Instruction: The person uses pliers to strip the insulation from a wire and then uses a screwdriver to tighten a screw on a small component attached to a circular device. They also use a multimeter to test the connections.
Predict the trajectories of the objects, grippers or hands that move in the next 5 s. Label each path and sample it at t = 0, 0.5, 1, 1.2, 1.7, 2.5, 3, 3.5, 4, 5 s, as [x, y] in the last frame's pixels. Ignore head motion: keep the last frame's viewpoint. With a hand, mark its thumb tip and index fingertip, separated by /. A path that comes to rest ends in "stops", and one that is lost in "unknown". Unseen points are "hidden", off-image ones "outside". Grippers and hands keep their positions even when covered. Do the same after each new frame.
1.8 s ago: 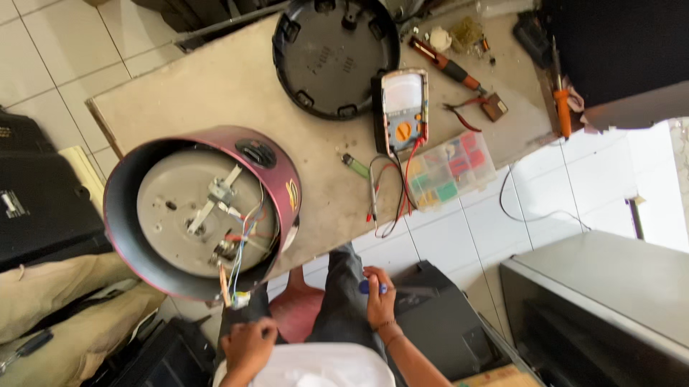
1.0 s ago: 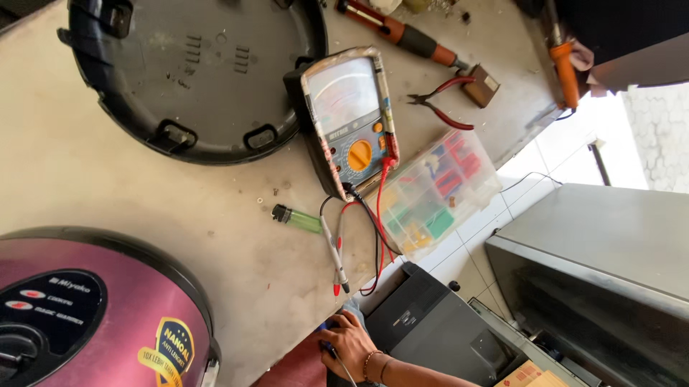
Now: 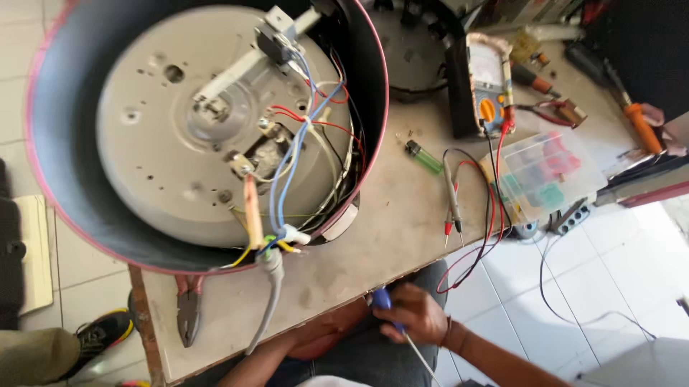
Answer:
blue-handled screwdriver: [401, 329] [451, 248] [391, 193] [402, 196] stops
pink rice cooker body: [210, 129] [210, 129] [210, 129] [210, 129] [239, 120] [203, 114] [193, 115] [214, 122] [201, 120] [194, 136]
small metal screw: hidden hidden hidden hidden hidden hidden hidden [390, 276] [323, 260] [304, 253]
left hand: [348, 320]/[347, 305] outside [194, 299]/[181, 272] [221, 271]/[215, 249] [260, 287]/[260, 290] [268, 279]/[272, 275] [266, 269]/[265, 264] [300, 267]/[311, 252] [302, 259]/[307, 247] [297, 270]/[297, 257]
right hand: [387, 326]/[379, 309] [439, 254]/[440, 252] [390, 208]/[396, 193] [400, 197]/[407, 183] [422, 125]/[426, 131] [428, 124]/[415, 127] [421, 129]/[420, 125] [383, 285]/[401, 277] [331, 267]/[325, 271] [316, 260]/[326, 253]

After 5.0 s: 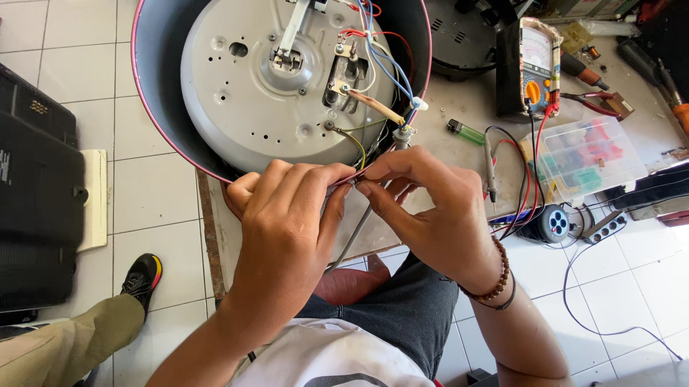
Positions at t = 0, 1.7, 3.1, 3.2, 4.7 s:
pink rice cooker body: [282, 75] [292, 100] [330, 152] [341, 140] [296, 56]
small metal screw: [356, 183] [372, 212] hidden hidden hidden
right hand: [365, 191]/[376, 183] [386, 206]/[385, 203] [313, 180]/[327, 176] [299, 179]/[311, 170] [380, 200]/[372, 195]

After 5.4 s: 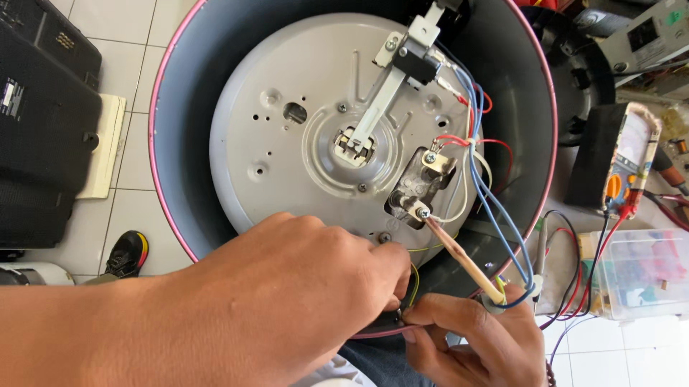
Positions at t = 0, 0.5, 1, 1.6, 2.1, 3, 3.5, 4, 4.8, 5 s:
blue-handled screwdriver: [512, 301] [512, 301] [512, 301] [512, 301] [482, 247] outside outside outside outside outside
pink rice cooker body: [353, 145] [361, 144] [371, 148] [374, 155] [369, 163] [384, 194] [384, 191] [378, 195] [373, 200] [374, 204]
small metal screw: [399, 317] [405, 313] [408, 306] [414, 314] [410, 311] [415, 329] [413, 323] [414, 324] [409, 323] [411, 329]
left hand: [350, 310]/[361, 310] [400, 313]/[389, 324] [388, 352]/[398, 308] [390, 337]/[398, 312] [386, 331]/[391, 310] [399, 343]/[397, 326] [395, 335]/[396, 321] [398, 336]/[395, 321] [387, 331]/[391, 327] [392, 336]/[396, 331]
right hand: [411, 320]/[414, 318] [412, 327]/[419, 319] [416, 323]/[422, 311] [429, 336]/[442, 316] [475, 284]/[494, 263] outside outside outside outside outside

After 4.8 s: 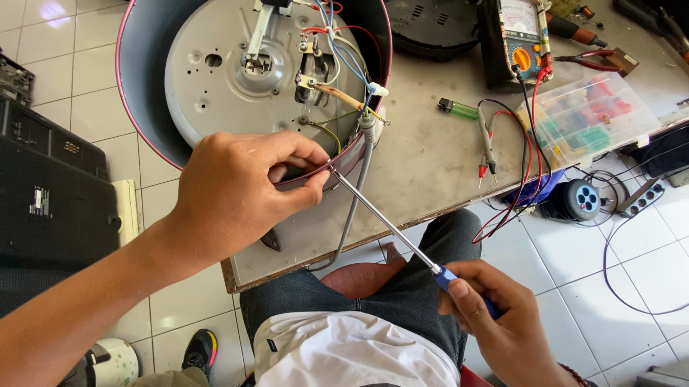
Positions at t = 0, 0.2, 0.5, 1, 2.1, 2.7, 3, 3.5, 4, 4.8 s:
blue-handled screwdriver: [428, 262] [423, 262] [404, 264] [404, 265] [396, 275] [401, 270] [403, 266] stops
pink rice cooker body: [253, 71] [253, 71] [255, 68] [257, 70] [263, 71] [267, 71] [262, 75] [254, 75] [258, 74] [259, 70]
left hand: [318, 177]/[319, 172] [321, 177]/[322, 172] [326, 175]/[321, 173] [324, 174]/[321, 169] [326, 178]/[328, 173] [328, 178]/[326, 173] [326, 178]/[326, 172] [324, 181]/[327, 170] [330, 149]/[319, 176] [326, 167]/[335, 169]
right hand: [450, 294]/[439, 283] [431, 302]/[436, 292] [420, 295]/[400, 292] [415, 294]/[414, 293] [424, 288]/[382, 304] [423, 276]/[397, 295] [413, 298]/[409, 299] [423, 289]/[416, 296] [416, 303]/[428, 297] [429, 288]/[416, 295]

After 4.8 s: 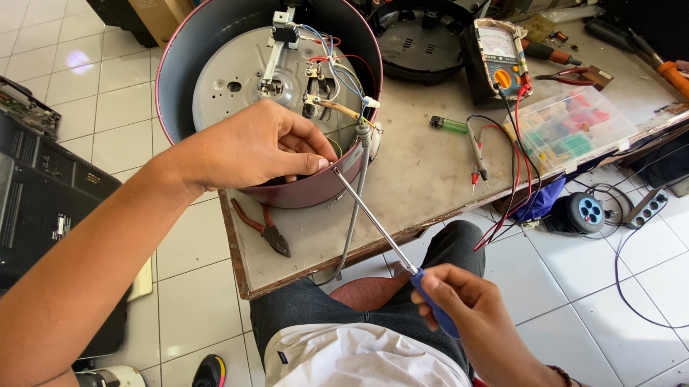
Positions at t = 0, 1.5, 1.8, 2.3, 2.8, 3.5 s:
left hand: [327, 170]/[335, 173] [324, 172]/[332, 171] [322, 172]/[331, 171] [327, 172]/[334, 172] [333, 169]/[330, 175] [336, 155]/[322, 173]
right hand: [426, 284]/[416, 293] [435, 273]/[412, 295] [415, 296]/[430, 293] [440, 267]/[406, 298] [425, 288]/[433, 283] [419, 294]/[415, 283]

